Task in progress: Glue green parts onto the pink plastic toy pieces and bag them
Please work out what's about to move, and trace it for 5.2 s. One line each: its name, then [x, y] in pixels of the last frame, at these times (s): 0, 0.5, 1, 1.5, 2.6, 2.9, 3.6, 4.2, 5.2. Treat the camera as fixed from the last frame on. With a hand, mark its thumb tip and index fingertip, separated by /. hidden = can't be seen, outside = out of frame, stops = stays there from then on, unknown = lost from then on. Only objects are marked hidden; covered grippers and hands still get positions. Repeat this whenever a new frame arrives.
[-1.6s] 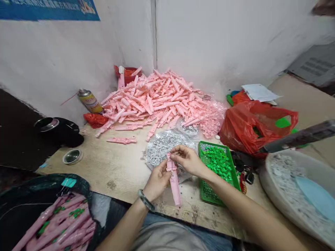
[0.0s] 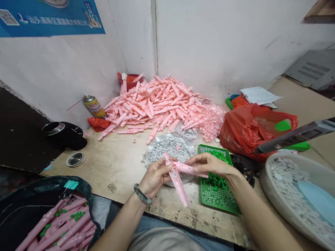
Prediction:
pink plastic toy body: [177, 181] [176, 172] [175, 171] [174, 170] [182, 174] [186, 179] [188, 192] [186, 191] [180, 174]
pink plastic half shell: [189, 169] [179, 165] [173, 166] [171, 166] [179, 165] [184, 158] [185, 166] [186, 157] [179, 169]
left hand: [175, 165]/[175, 160] [175, 161]/[171, 157] [170, 165]/[170, 161] [173, 161]/[173, 160] [177, 162]/[177, 162] [178, 163]/[179, 161] [188, 174]/[186, 170] [189, 181]/[188, 168] [179, 167]/[178, 165]
right hand: [192, 170]/[185, 166] [181, 170]/[177, 160] [177, 173]/[174, 162] [177, 174]/[173, 164] [184, 170]/[179, 164] [190, 164]/[185, 160] [183, 171]/[185, 175] [182, 169]/[183, 172] [184, 176]/[181, 165]

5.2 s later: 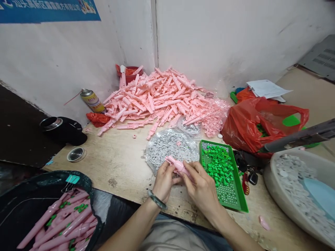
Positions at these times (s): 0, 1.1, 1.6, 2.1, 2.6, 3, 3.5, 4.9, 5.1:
pink plastic toy body: [181, 171] [177, 171] [164, 162] [160, 156] [176, 165] [186, 169] [185, 175] [185, 169] [184, 167]
left hand: [179, 163]/[178, 161] [179, 161]/[177, 164] [154, 155]/[154, 154] [161, 152]/[151, 149] [176, 160]/[168, 152] [186, 159]/[180, 159] [183, 156]/[189, 159] [189, 170]/[188, 164] [186, 166]/[188, 163]
right hand: [185, 172]/[181, 161] [180, 175]/[176, 163] [175, 152]/[175, 156] [182, 162]/[177, 156] [195, 186]/[185, 165] [216, 164]/[210, 162] [216, 162]/[208, 160] [195, 177]/[190, 174] [194, 178]/[190, 173]

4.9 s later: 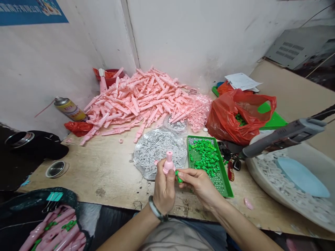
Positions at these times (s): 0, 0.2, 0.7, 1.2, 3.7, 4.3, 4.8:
pink plastic toy body: [169, 168] [168, 166] [168, 173] [167, 171] [175, 183] [182, 187] [172, 190]
small green plastic part: [178, 176] [178, 176] [177, 180] [176, 183] hidden hidden hidden
gray electric screwdriver: [283, 138] [283, 138] [283, 138] [283, 138] [257, 164] [297, 213] [255, 206]
left hand: [172, 169]/[171, 162] [170, 165]/[172, 162] [167, 165]/[171, 167] [169, 170]/[172, 170] [175, 164]/[183, 172] [177, 165]/[185, 177] [169, 170]/[175, 181]
right hand: [178, 175]/[175, 172] [178, 175]/[175, 171] [176, 179]/[173, 175] [176, 185]/[173, 183] [210, 156]/[203, 160] [210, 195]/[212, 193] [202, 206]/[197, 195]

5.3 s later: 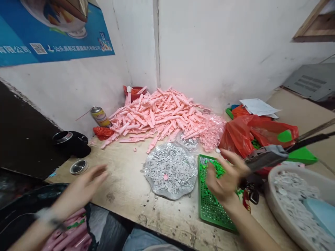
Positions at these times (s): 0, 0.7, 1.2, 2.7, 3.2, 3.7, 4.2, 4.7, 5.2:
pink plastic toy body: hidden [151, 168] [179, 181] [181, 189] [180, 191] [179, 192] [177, 186] [177, 187] [178, 202]
left hand: [123, 164]/[122, 160] [146, 162]/[140, 152] [174, 174]/[173, 175] [179, 178]/[178, 181] [181, 185]/[182, 184] [176, 180]/[177, 183] [177, 178]/[178, 179] [178, 181]/[180, 182] [174, 185]/[175, 181]
right hand: [207, 159]/[211, 152] [190, 141]/[189, 141] [185, 160]/[183, 161] [187, 183]/[186, 185] [187, 191]/[188, 193] [185, 170]/[184, 172] [181, 187]/[178, 189] [179, 187]/[181, 182] [188, 161]/[184, 158]

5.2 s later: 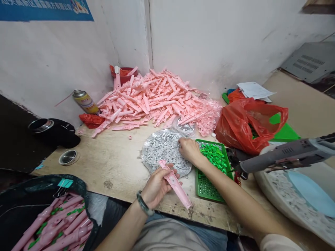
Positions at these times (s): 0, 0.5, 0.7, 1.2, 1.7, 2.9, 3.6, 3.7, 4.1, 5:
pink plastic toy body: [175, 184] [174, 183] [173, 182] [164, 178] [157, 174] [177, 169] [171, 169] [167, 170] [143, 161] [171, 181]
left hand: [172, 169]/[173, 165] [179, 172]/[177, 161] [177, 171]/[175, 160] [166, 165]/[166, 158] [153, 164]/[152, 161] [175, 167]/[176, 160] [168, 160]/[166, 158] [162, 160]/[160, 157] [130, 157]/[132, 156] [170, 163]/[172, 162]
right hand: [184, 146]/[179, 143] [177, 166]/[171, 168] [177, 161]/[174, 162] [161, 150]/[160, 148] [149, 117]/[150, 115] [182, 172]/[178, 162] [175, 177]/[172, 172] [171, 177]/[171, 178] [167, 162]/[164, 158] [186, 163]/[180, 163]

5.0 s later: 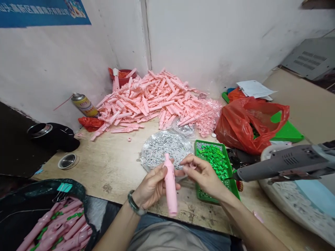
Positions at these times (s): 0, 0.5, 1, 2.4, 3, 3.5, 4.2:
pink plastic toy body: [170, 185] [166, 205] [168, 206] [166, 165] [166, 166] [176, 166] [181, 177]
left hand: [168, 167]/[171, 165] [180, 183]/[180, 202] [178, 185]/[181, 209] [167, 160]/[157, 157] [166, 160]/[157, 161] [176, 160]/[168, 153] [179, 160]/[182, 164]
right hand: [185, 166]/[179, 166] [181, 200]/[183, 199] [187, 202]/[188, 203] [189, 169]/[187, 163] [192, 171]/[190, 164] [202, 163]/[198, 161] [190, 174]/[185, 169]

